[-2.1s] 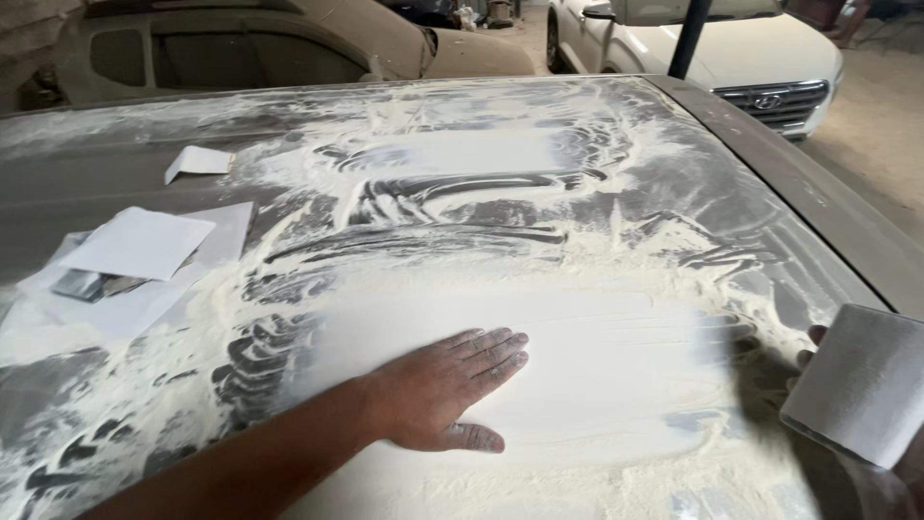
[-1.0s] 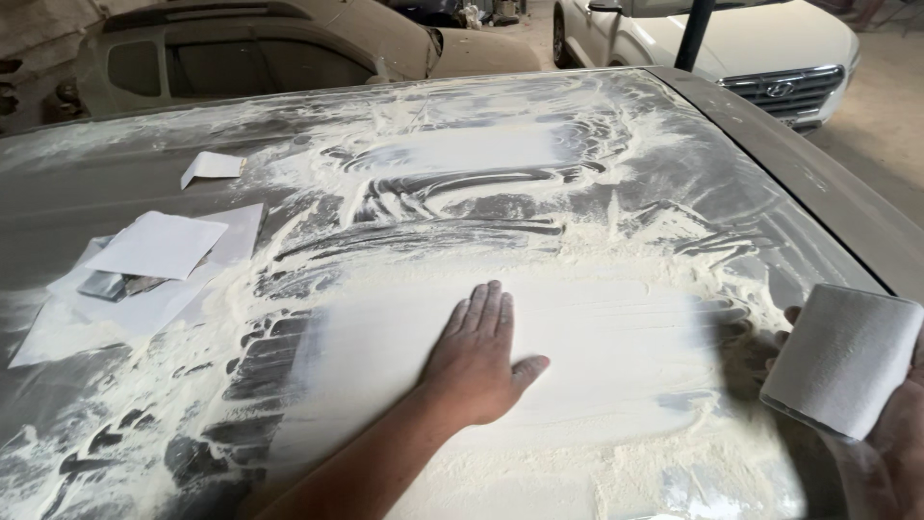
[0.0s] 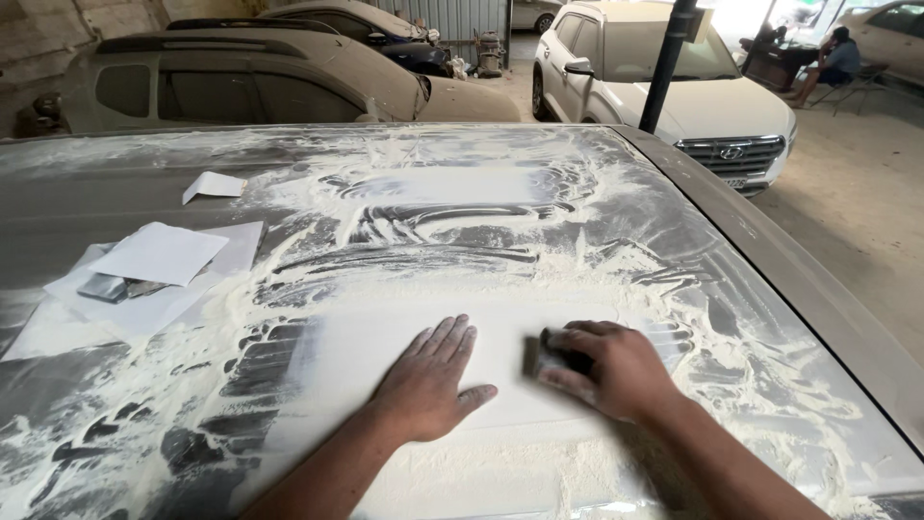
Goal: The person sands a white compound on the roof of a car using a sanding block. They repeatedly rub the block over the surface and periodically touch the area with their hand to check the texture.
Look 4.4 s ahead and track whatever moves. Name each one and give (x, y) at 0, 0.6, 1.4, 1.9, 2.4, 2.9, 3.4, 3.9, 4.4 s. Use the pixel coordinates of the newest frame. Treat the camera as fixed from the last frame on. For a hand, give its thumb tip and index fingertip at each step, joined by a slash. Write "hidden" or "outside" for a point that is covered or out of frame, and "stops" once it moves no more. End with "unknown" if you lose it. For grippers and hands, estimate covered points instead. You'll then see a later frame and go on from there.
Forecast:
sanding block wrapped in white sandpaper: (563, 360) (552, 359) (547, 358) (521, 316) (515, 308) (499, 290) (498, 290) (502, 287) (527, 304)
left hand: (492, 388)/(466, 327) (426, 351)/(392, 302) (426, 347)/(392, 301) stops
right hand: (545, 375)/(555, 338) (537, 396)/(548, 325) (523, 372)/(541, 334) (513, 313)/(504, 304) (510, 323)/(508, 304) (494, 292)/(495, 279) (492, 299)/(492, 280) (496, 291)/(496, 280) (527, 323)/(526, 307)

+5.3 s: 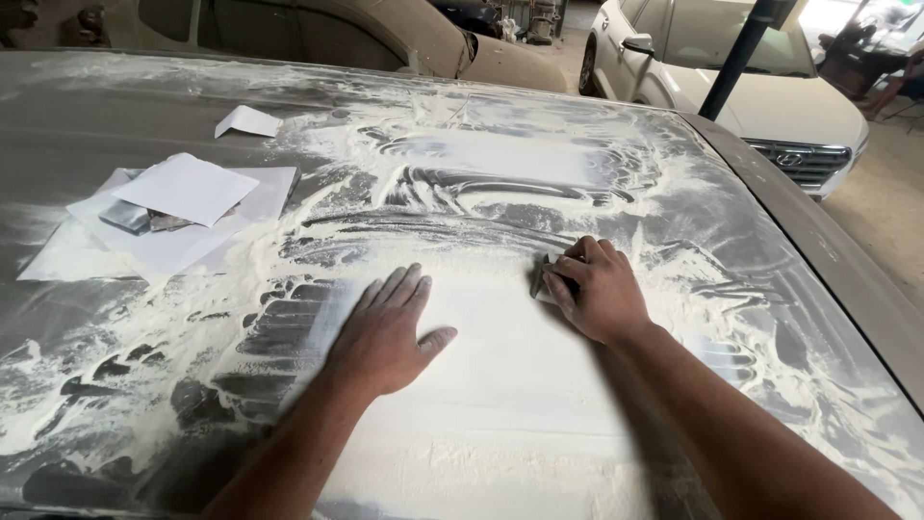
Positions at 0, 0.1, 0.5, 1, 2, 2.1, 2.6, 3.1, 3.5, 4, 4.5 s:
sanding block wrapped in white sandpaper: (557, 280) (549, 319) (721, 447) (791, 460) (825, 390) (825, 390) (803, 385) (784, 380) (804, 396) (791, 390) (781, 395)
left hand: (452, 330)/(419, 277) (446, 319)/(407, 268) (568, 367)/(516, 303) (645, 413)/(600, 334) (764, 441)/(728, 349) (733, 419)/(691, 337) (454, 332)/(403, 284) (648, 432)/(599, 344) (642, 454)/(613, 366) (450, 439)/(424, 352) (636, 468)/(645, 372)
right hand: (553, 283)/(554, 272) (543, 324)/(540, 309) (716, 432)/(694, 426) (814, 451)/(790, 431) (861, 384)/(852, 375) (857, 384)/(846, 379) (831, 379)/(824, 371) (815, 376)/(807, 366) (835, 391)/(828, 381) (814, 379)/(806, 369) (804, 389)/(798, 380)

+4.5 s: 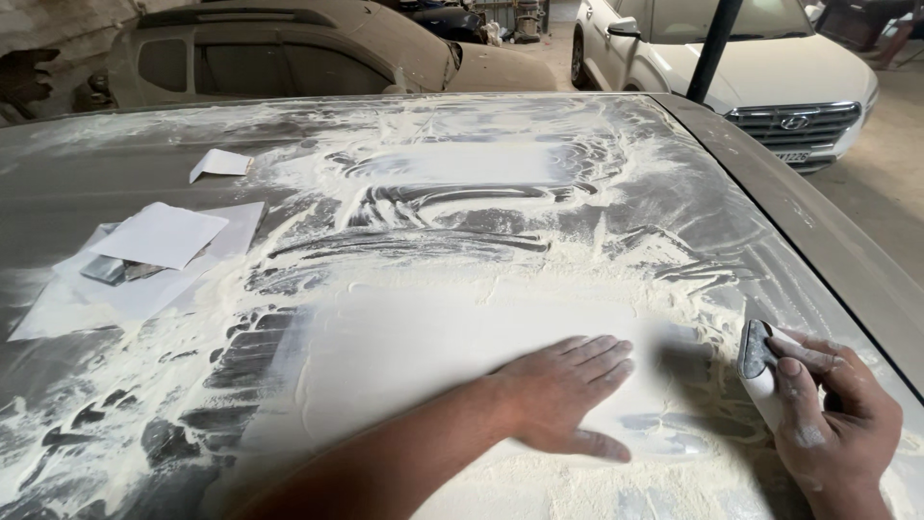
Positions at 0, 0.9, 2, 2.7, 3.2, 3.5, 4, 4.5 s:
sanding block wrapped in white sandpaper: (762, 370) (770, 373) (712, 373) (577, 381) (587, 381) (590, 385) (587, 313) (591, 314)
left hand: (619, 460)/(626, 361) (399, 482)/(417, 387) (641, 423)/(599, 322) (577, 427)/(559, 333) (593, 430)/(576, 341) (596, 397)/(580, 348) (579, 300)/(578, 291) (586, 306)/(586, 293)
right hand: (784, 361)/(778, 352) (793, 364)/(787, 354) (709, 376)/(723, 322) (607, 425)/(610, 345) (604, 418)/(617, 348) (596, 430)/(597, 352) (580, 346)/(596, 292) (591, 344)/(597, 302)

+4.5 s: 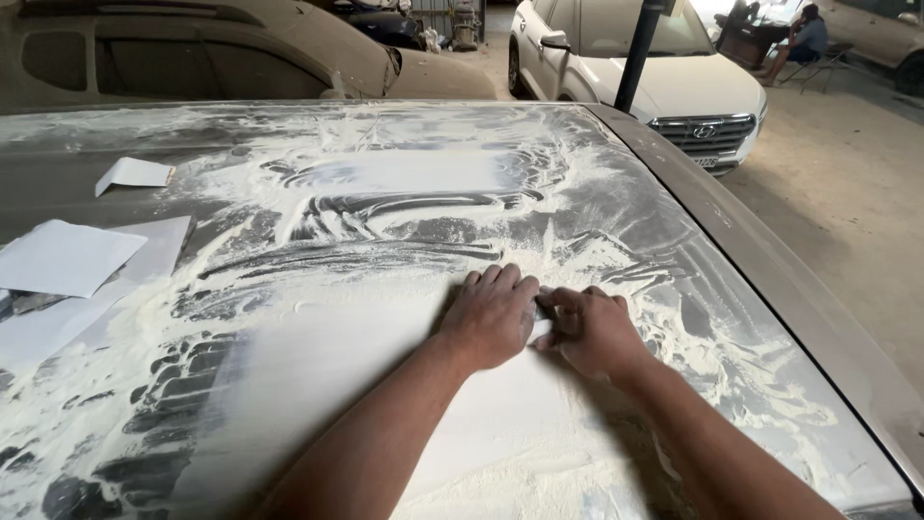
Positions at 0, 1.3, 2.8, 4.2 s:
sanding block wrapped in white sandpaper: (539, 318) (529, 309) (553, 405) (543, 376)
left hand: (534, 310)/(533, 298) (520, 288)/(511, 280) (532, 373)/(526, 355) (526, 359)/(526, 353)
right hand: (540, 347)/(543, 306) (537, 340)/(530, 287) (549, 426)/(545, 353) (548, 401)/(550, 348)

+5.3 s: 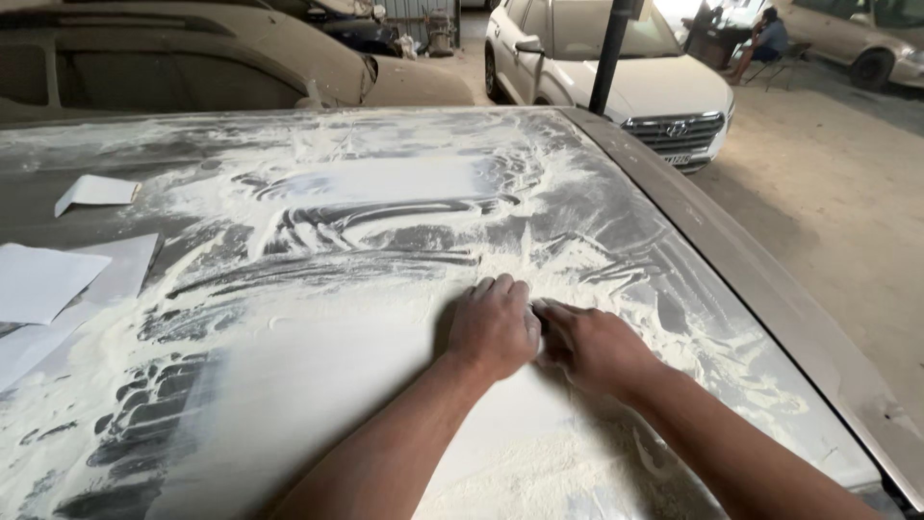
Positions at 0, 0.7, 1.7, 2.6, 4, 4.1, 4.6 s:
sanding block wrapped in white sandpaper: (537, 329) (522, 367) (491, 319) (493, 315) (546, 321) (553, 353) (535, 384)
left hand: (527, 309)/(521, 303) (507, 352)/(504, 351) (484, 298)/(477, 293) (481, 300)/(477, 293) (537, 304)/(529, 297) (546, 333)/(535, 319) (526, 361)/(514, 352)
right hand: (546, 364)/(547, 317) (525, 396)/(529, 343) (502, 352)/(496, 305) (509, 345)/(505, 300) (551, 355)/(546, 305) (556, 383)/(547, 323) (555, 424)/(541, 356)

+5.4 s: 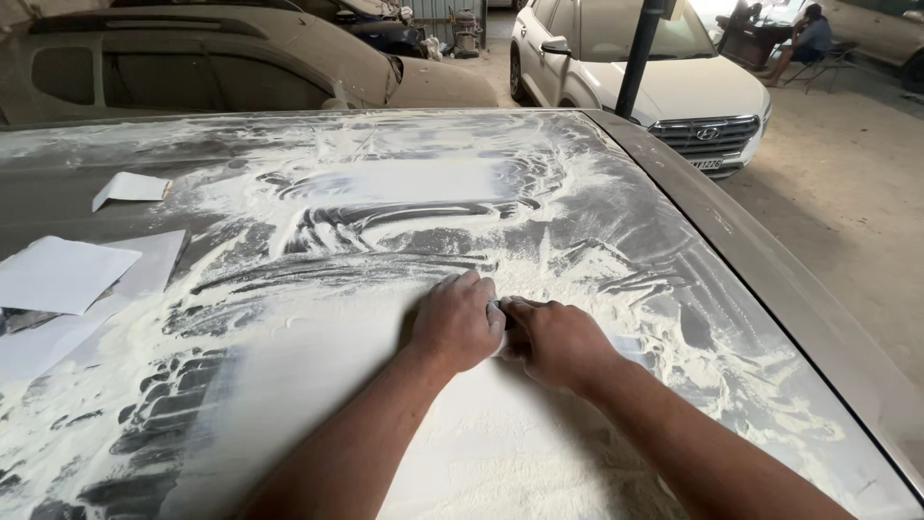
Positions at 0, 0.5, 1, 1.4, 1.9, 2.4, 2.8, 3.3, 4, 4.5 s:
sanding block wrapped in white sandpaper: (501, 326) (502, 332) (631, 466) (700, 410) (690, 397) (688, 394) (694, 395) (712, 396) (747, 399) (760, 411)
left hand: (496, 308)/(486, 305) (493, 312)/(485, 301) (468, 363)/(429, 322) (640, 417)/(587, 344) (510, 411)/(466, 348) (471, 422)/(426, 358) (650, 452)/(619, 356) (465, 476)/(471, 383) (434, 504)/(464, 398) (567, 474)/(599, 383)
right hand: (510, 365)/(510, 321) (509, 361)/(505, 310) (677, 503)/(679, 428) (731, 450)/(758, 412) (715, 445)/(753, 410) (705, 439)/(735, 392) (709, 439)/(744, 395) (730, 434)/(757, 390) (765, 439)/(800, 400) (773, 453)/(809, 405)

